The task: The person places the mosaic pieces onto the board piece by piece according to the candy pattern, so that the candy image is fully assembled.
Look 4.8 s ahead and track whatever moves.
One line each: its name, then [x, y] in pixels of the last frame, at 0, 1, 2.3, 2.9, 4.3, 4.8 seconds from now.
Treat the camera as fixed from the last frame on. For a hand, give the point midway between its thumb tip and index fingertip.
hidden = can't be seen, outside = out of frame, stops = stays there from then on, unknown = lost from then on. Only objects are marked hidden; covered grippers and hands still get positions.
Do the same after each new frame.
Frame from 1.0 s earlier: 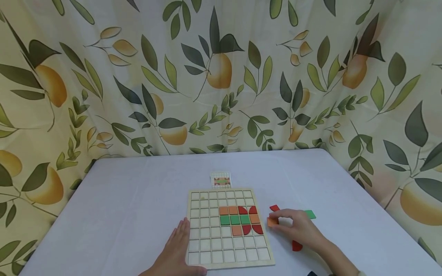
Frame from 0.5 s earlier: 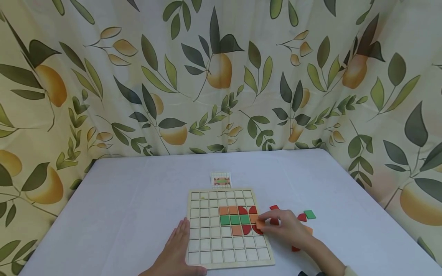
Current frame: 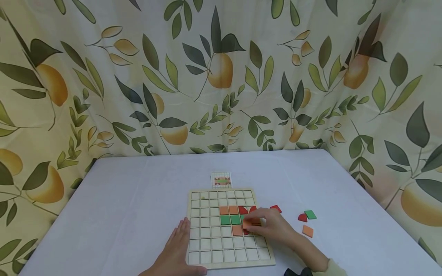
orange square tile: [247, 225] [229, 229] stops
right hand: [251, 224] [233, 230] [231, 231] [239, 227] [280, 207] [282, 207]

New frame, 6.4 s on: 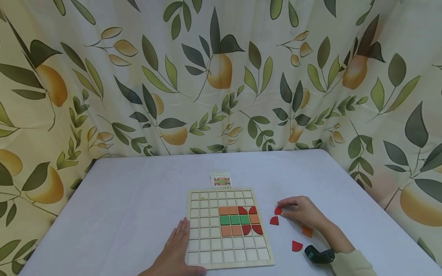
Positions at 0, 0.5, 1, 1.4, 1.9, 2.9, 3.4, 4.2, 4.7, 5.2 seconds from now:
red quarter-circle tile: [278, 211] [266, 208] [256, 209] [249, 208] [242, 209] [229, 210] [221, 210] [216, 211] stops
right hand: [285, 209] [273, 206] [264, 206] [256, 205] [249, 206] [237, 208] [229, 208] [222, 209] stops

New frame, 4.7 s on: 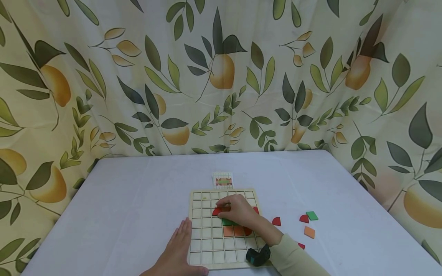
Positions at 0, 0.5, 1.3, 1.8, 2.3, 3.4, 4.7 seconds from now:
right hand: [224, 211] [223, 211] [241, 210] [258, 207] [272, 206] [301, 205] [316, 214]

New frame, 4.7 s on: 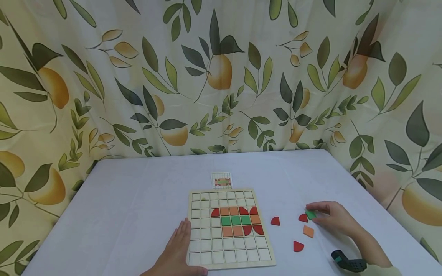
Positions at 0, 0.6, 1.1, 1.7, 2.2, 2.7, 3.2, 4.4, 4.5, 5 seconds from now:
green square tile: [311, 215] [311, 214] [304, 209] [289, 208] [277, 207] [263, 209] [251, 211] [225, 217] [223, 218] [221, 220]
right hand: [315, 213] [316, 213] [310, 208] [295, 207] [283, 206] [269, 208] [256, 210] [231, 216] [229, 217] [226, 220]

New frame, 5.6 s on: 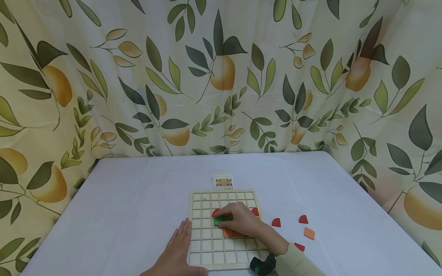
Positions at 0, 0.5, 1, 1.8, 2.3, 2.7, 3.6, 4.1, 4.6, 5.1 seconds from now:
right hand: [223, 221] [223, 221] [223, 222] [243, 215] [264, 217] [277, 219] [281, 221] stops

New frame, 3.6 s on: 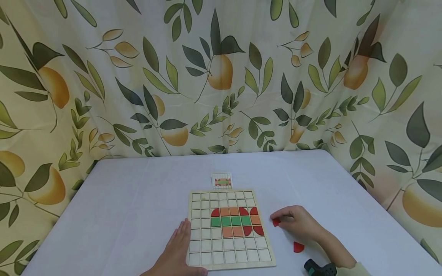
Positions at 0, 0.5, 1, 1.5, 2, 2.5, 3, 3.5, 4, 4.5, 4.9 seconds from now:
red quarter-circle tile: [276, 222] [276, 220] [275, 218] [274, 217] [266, 219] [258, 220] [245, 224] [230, 228] [223, 231] [217, 232] [217, 231]
right hand: [281, 220] [281, 219] [282, 219] [282, 218] [273, 219] [264, 221] [251, 225] [237, 228] [229, 231] [223, 232] [223, 232]

